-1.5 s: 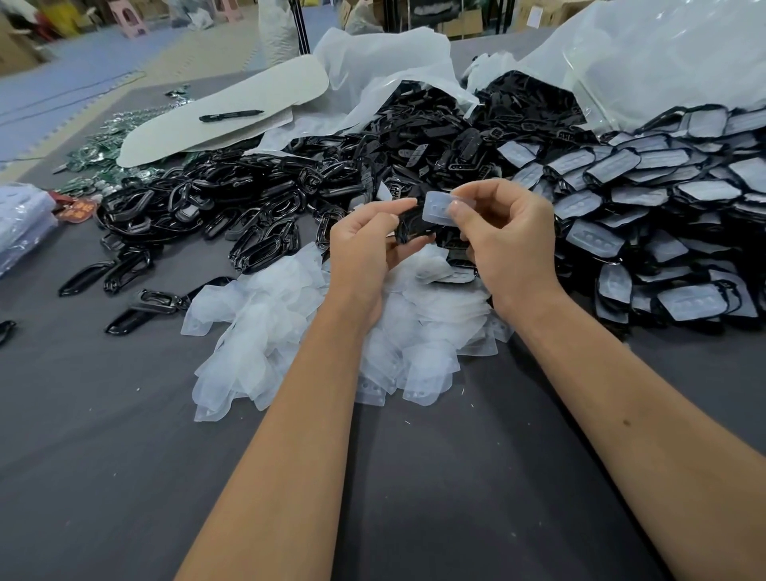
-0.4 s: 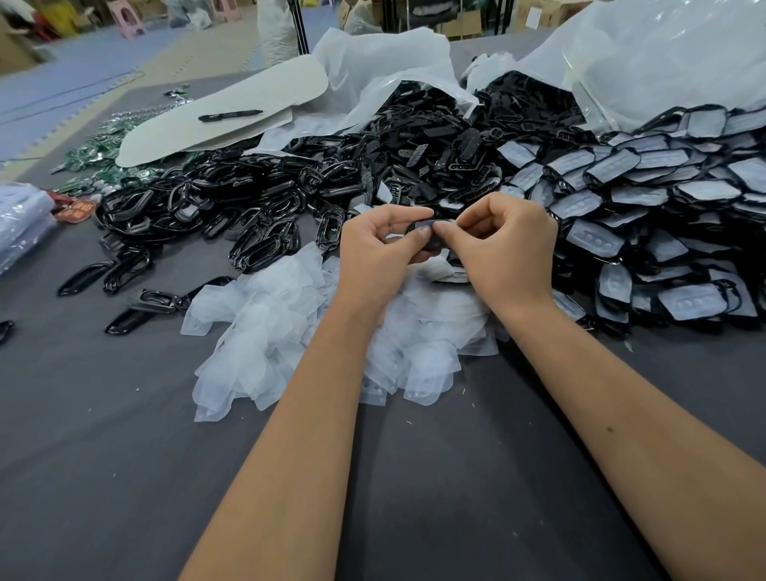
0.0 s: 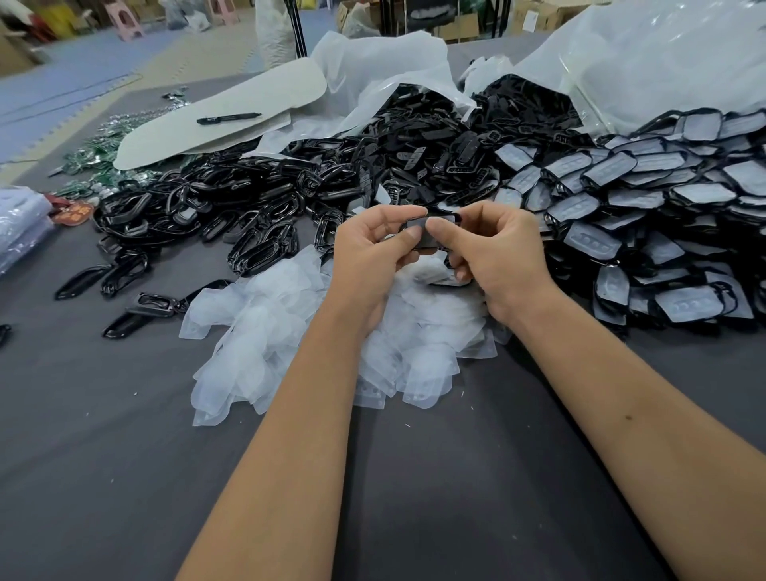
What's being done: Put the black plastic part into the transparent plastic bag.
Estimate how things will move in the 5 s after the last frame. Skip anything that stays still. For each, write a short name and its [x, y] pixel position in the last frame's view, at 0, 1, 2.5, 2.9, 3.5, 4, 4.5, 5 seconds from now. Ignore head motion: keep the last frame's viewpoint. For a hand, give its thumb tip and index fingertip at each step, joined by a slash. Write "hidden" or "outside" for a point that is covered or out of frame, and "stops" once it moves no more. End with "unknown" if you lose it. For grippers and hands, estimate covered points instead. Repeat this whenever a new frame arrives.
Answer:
black plastic key fob shell: [429, 230] [431, 235] [416, 211] [420, 209] [429, 218] [521, 174] [637, 146] [624, 163]
small translucent plastic cover: [427, 231] [433, 236] [417, 212] [421, 210] [430, 218] [521, 169] [573, 165] [624, 161]
left hand: [417, 233]/[423, 216] [423, 240]/[430, 221] [401, 203]/[418, 216] [403, 202]/[417, 218] [413, 209]/[428, 227] [511, 200]/[504, 161] [631, 134]/[611, 137] [341, 209]/[338, 203]
right hand: [428, 225]/[449, 233] [459, 214]/[446, 230] [429, 227]/[432, 212] [429, 234]/[432, 205] [447, 231]/[433, 211] [548, 178]/[535, 166] [666, 152]/[631, 147] [399, 231]/[384, 232]

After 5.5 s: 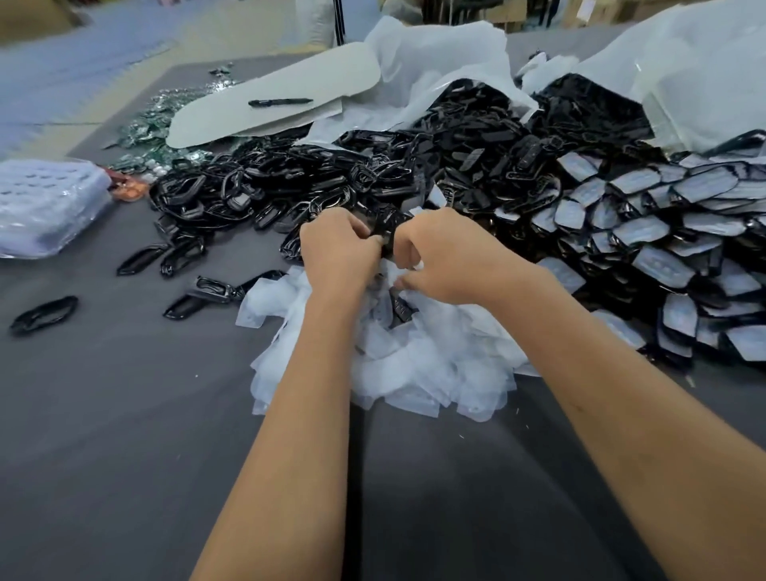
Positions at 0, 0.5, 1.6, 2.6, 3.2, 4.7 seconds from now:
black plastic key fob shell: hidden [368, 181] [468, 234] [486, 235] [484, 238] [492, 234]
black plastic button insert: [401, 308] [395, 297] [502, 232] [483, 239] [484, 241] [491, 236]
left hand: [377, 236]/[371, 235] [367, 203]/[358, 206] [455, 239]/[460, 231] [450, 246]/[467, 222] [458, 249]/[479, 228] [481, 246]/[476, 246]
right hand: [396, 283]/[403, 270] [408, 298]/[418, 296] [523, 222]/[539, 235] [500, 235]/[493, 206] [499, 237]/[498, 235] [500, 233]/[515, 238]

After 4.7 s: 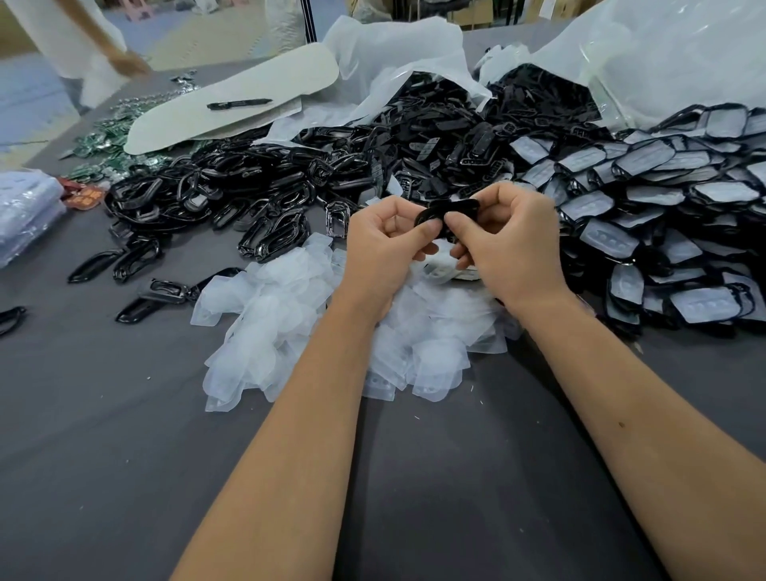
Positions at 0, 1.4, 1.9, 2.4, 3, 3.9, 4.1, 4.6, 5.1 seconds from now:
black plastic key fob shell: [444, 217] [448, 219] [435, 208] [397, 194] [409, 200] [422, 212] stops
black plastic button insert: [444, 219] [447, 221] [438, 210] [400, 193] [412, 200] [424, 212] [427, 214] hidden hidden
small translucent plastic cover: hidden hidden hidden hidden [455, 218] [457, 195] [465, 198] [452, 208] [454, 195]
left hand: [435, 230]/[429, 230] [433, 223]/[440, 218] [418, 216]/[416, 208] [388, 205]/[384, 201] [402, 211]/[400, 206] [411, 223]/[412, 206] [415, 227]/[415, 211] [420, 224]/[427, 202] [422, 219]/[423, 200]
right hand: [451, 216]/[466, 219] [456, 220]/[458, 206] [441, 214]/[476, 184] [398, 284]/[413, 283] [458, 192]/[445, 205] [470, 193]/[474, 189] [477, 191]/[482, 196] [460, 202]/[454, 205] [468, 197]/[475, 197]

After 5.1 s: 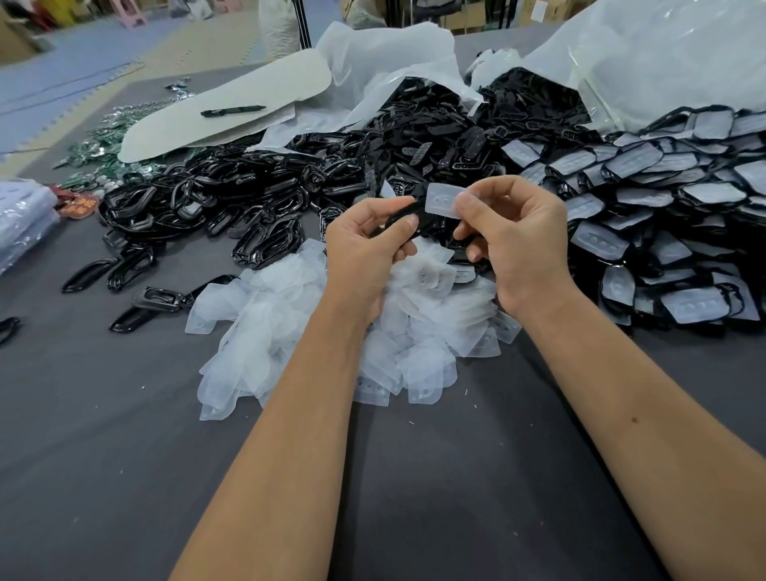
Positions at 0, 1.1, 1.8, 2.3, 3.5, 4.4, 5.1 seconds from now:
black plastic key fob shell: [415, 218] [429, 231] [432, 231] [434, 228] [434, 225] [420, 224] [417, 202]
small translucent plastic cover: [445, 200] [431, 231] [433, 232] [435, 229] [434, 226] [421, 226] hidden
left hand: [414, 224]/[415, 206] [421, 234]/[432, 212] [423, 231]/[433, 212] [424, 228]/[431, 212] [419, 228]/[429, 215] [412, 229]/[420, 215] [404, 203]/[413, 206]
right hand: [459, 202]/[466, 202] [444, 216]/[456, 219] [444, 223]/[450, 220] [449, 214]/[451, 215] [443, 221]/[443, 218] [437, 216]/[437, 205] [440, 206]/[424, 219]

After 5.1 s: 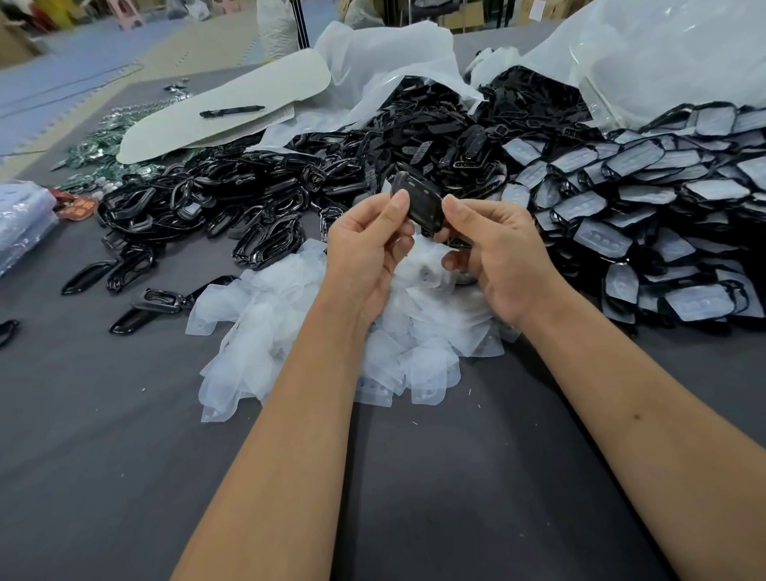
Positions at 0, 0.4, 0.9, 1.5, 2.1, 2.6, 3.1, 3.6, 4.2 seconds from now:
black plastic key fob shell: [419, 201] [419, 200] [425, 210] [427, 208] [488, 179] [667, 173] [624, 174] [582, 175] [582, 175]
left hand: [405, 202]/[415, 205] [406, 200]/[420, 204] [412, 205]/[424, 203] [410, 203]/[434, 203] [461, 179]/[471, 169] [676, 177]/[671, 136] [475, 193]/[480, 183] [332, 237]/[333, 237] [315, 191]/[307, 180]
right hand: [442, 205]/[426, 218] [439, 219]/[450, 182] [454, 204]/[443, 195] [443, 217]/[446, 189] [522, 190]/[501, 168] [711, 163]/[681, 143] [535, 169]/[506, 167] [361, 260]/[354, 257] [353, 268]/[363, 258]

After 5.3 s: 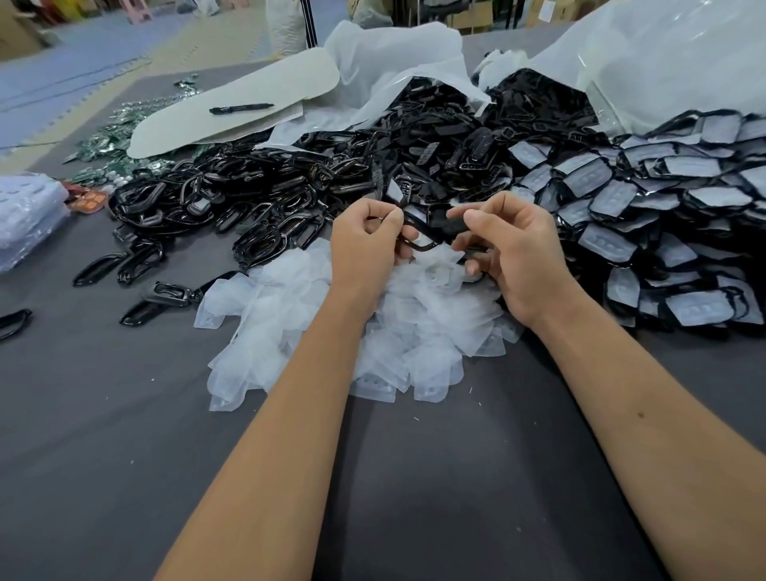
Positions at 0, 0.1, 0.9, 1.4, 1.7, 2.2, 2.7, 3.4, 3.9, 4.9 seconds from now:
black plastic key fob shell: [414, 232] [416, 236] [415, 233] [420, 235] [422, 228] [422, 236] [427, 231] [394, 204] [388, 204] [406, 209]
black plastic button insert: [451, 222] [461, 225] [446, 215] [445, 216] [437, 228] [424, 237] [428, 233] [398, 204] [391, 204] [409, 209]
small translucent plastic cover: hidden hidden hidden hidden hidden hidden hidden hidden [427, 206] [440, 219]
left hand: [395, 216]/[400, 219] [396, 220]/[399, 221] [402, 239]/[404, 229] [406, 234]/[405, 233] [394, 236]/[407, 230] [400, 233]/[416, 231] [420, 233]/[411, 227] [390, 218]/[380, 206] [386, 217]/[377, 205] [400, 221]/[400, 199]
right hand: [465, 220]/[481, 231] [470, 218]/[488, 228] [441, 232]/[447, 196] [441, 237]/[439, 204] [450, 220]/[464, 218] [438, 237]/[452, 236] [436, 230]/[450, 228] [384, 332]/[413, 311] [449, 196]/[456, 221] [435, 223]/[440, 223]

